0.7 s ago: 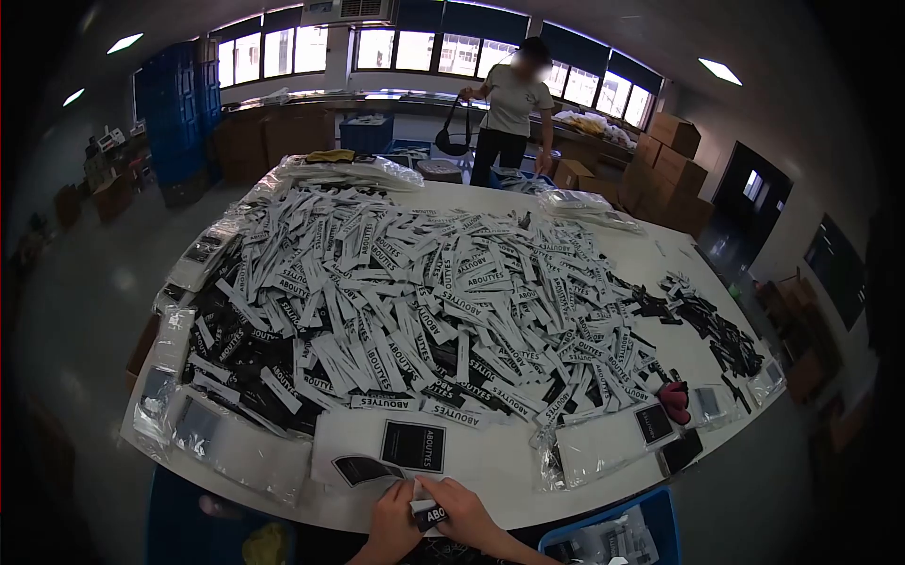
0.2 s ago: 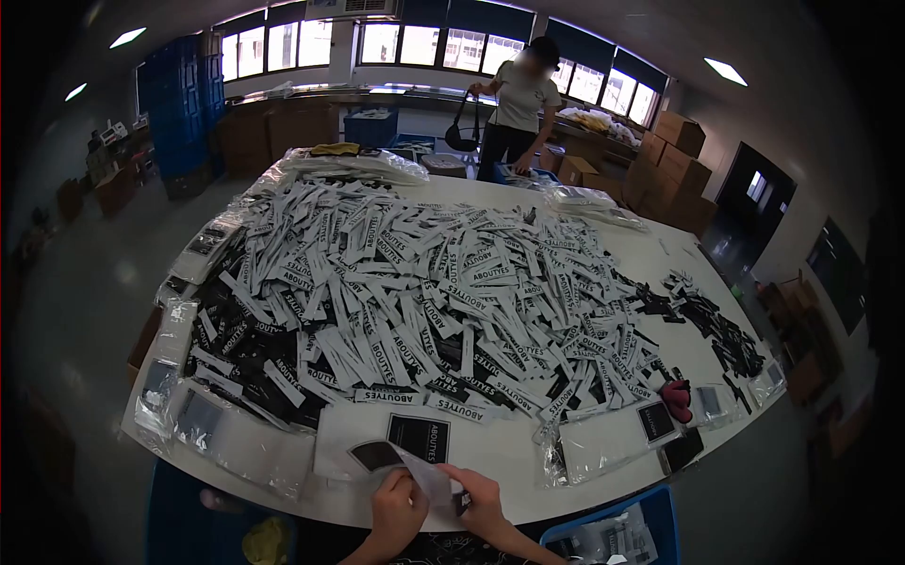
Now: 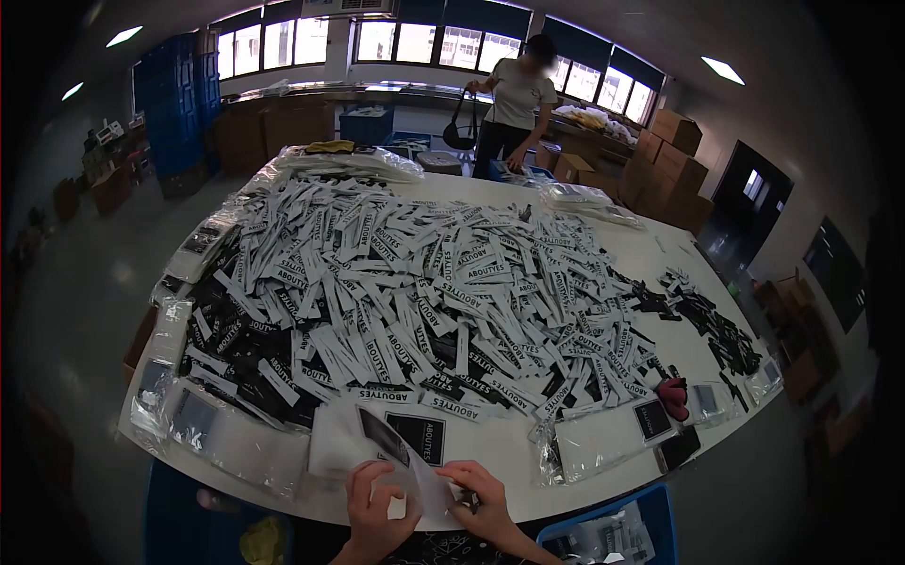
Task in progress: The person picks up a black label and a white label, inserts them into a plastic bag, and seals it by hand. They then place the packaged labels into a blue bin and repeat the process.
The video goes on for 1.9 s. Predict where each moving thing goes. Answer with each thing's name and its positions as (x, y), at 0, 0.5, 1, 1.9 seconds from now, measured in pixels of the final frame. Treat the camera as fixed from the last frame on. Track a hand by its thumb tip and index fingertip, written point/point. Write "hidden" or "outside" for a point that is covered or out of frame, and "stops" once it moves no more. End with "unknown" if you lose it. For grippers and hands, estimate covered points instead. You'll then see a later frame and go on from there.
frosted plastic bag with black logo: (402, 458) (429, 503) (405, 490) (426, 505)
black and white label pair: (468, 499) (513, 483) (513, 461) hidden
left hand: (412, 497)/(405, 481) (461, 522)/(463, 483) (454, 507)/(437, 469) (430, 488)/(430, 482)
right hand: (450, 497)/(446, 467) (480, 487)/(480, 476) (540, 449)/(530, 434) (464, 498)/(453, 497)

